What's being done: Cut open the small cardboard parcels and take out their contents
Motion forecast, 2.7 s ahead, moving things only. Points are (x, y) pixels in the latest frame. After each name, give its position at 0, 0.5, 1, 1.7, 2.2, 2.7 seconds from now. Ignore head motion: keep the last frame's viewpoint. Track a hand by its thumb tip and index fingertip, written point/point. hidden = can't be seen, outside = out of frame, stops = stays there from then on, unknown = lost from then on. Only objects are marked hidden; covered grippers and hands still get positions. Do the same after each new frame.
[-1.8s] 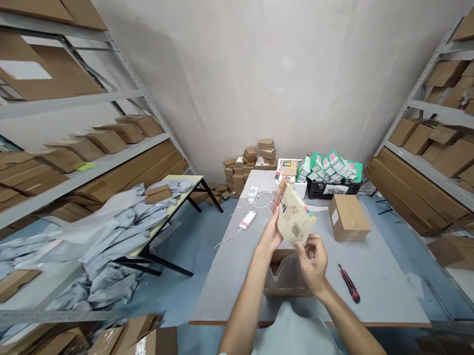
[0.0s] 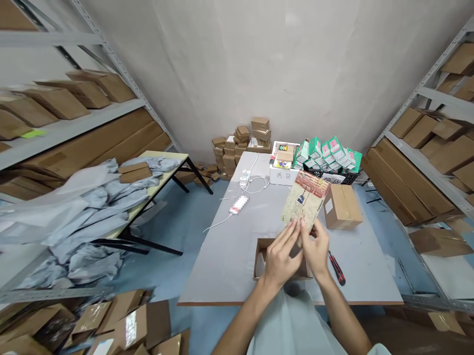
paperback book with cream cover: (304, 201) (290, 216) (265, 213) (253, 229) (258, 231) (243, 238)
left hand: (299, 244)/(302, 226) (270, 232)/(274, 225) (260, 231)/(260, 225) (230, 229)/(235, 220) (230, 236)/(236, 231) (218, 244)/(222, 231)
right hand: (300, 221)/(298, 220) (303, 227)/(297, 222) (270, 233)/(275, 217) (261, 236)/(259, 234) (260, 244)/(263, 237) (261, 241)/(271, 221)

